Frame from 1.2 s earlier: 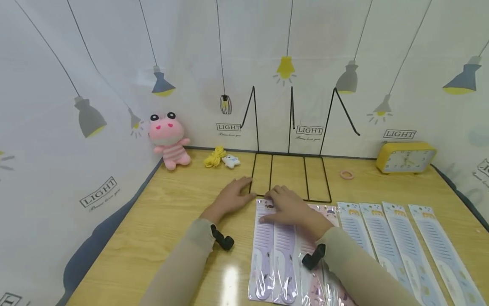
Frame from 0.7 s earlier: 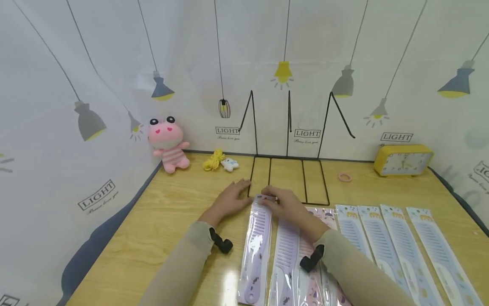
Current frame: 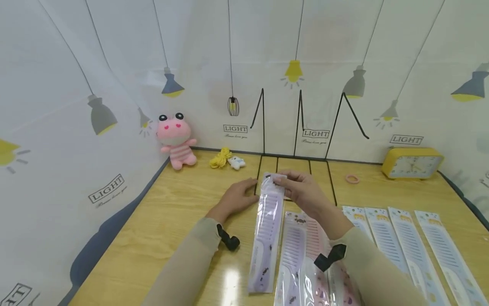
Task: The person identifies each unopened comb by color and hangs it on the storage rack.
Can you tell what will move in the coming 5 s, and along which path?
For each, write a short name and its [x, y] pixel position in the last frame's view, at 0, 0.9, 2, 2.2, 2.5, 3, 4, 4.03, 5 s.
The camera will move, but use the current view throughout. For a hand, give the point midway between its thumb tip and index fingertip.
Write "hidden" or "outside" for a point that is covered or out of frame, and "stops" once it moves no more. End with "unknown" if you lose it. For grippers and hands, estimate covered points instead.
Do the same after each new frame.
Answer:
packaged purple comb: [267, 231] [268, 159] [267, 160] [266, 156] [262, 152] [255, 135] stops
right hand: [274, 178] [256, 125] [255, 124] [256, 122] [258, 118] [261, 109] [268, 118] [269, 118] [291, 147]

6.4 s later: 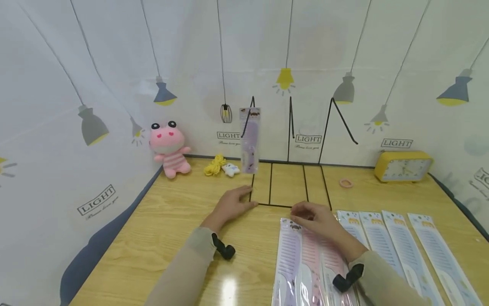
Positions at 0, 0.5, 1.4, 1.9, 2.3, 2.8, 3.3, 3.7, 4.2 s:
packaged purple comb: [287, 268] [287, 268] [286, 264] [286, 261] [286, 254] [283, 242] [287, 242] [293, 229] [286, 194]
right hand: [290, 212] [286, 219] [288, 223] [289, 219] [291, 209] [298, 198] [300, 196] [306, 183] [286, 163]

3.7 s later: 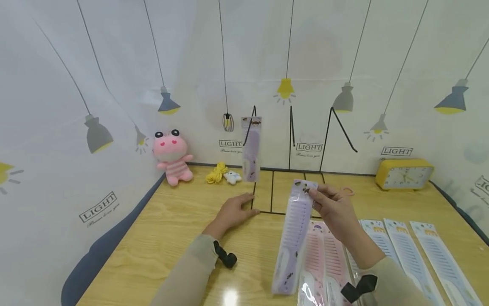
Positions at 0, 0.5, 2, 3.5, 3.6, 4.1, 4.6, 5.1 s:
packaged purple comb: [295, 235] [288, 200] [263, 176] [251, 153] stops
right hand: [307, 189] [287, 169] [250, 144] [254, 132] [254, 131] [255, 130] stops

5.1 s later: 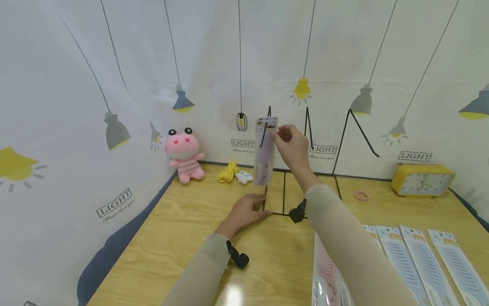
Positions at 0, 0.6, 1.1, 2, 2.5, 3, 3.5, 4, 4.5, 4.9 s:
right hand: [274, 132] [276, 150] [294, 173] [325, 224] [324, 228] [324, 230] [324, 228] [328, 228] [328, 224] [327, 224]

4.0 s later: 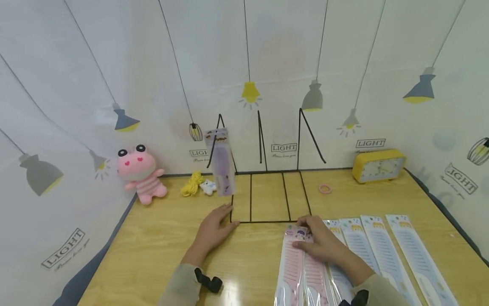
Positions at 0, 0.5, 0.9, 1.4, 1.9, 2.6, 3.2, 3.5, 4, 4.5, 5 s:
packaged pink comb: [290, 274] [291, 271] [291, 270] [291, 268] [293, 259] [296, 257] [270, 209] [263, 200] [262, 198] [260, 196] [261, 194]
right hand: [293, 229] [292, 225] [292, 225] [292, 224] [296, 217] [300, 208] [276, 173] [270, 166] [267, 164] stops

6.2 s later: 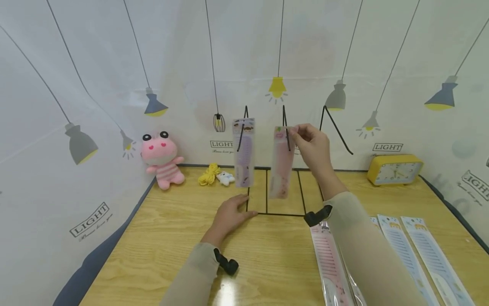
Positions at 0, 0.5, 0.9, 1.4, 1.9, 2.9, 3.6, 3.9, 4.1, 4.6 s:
packaged pink comb: [282, 162] [281, 153] stops
right hand: [289, 133] [288, 125] [288, 124] [290, 125] [294, 126] [310, 164] [321, 206] [318, 215] [318, 218] [315, 223]

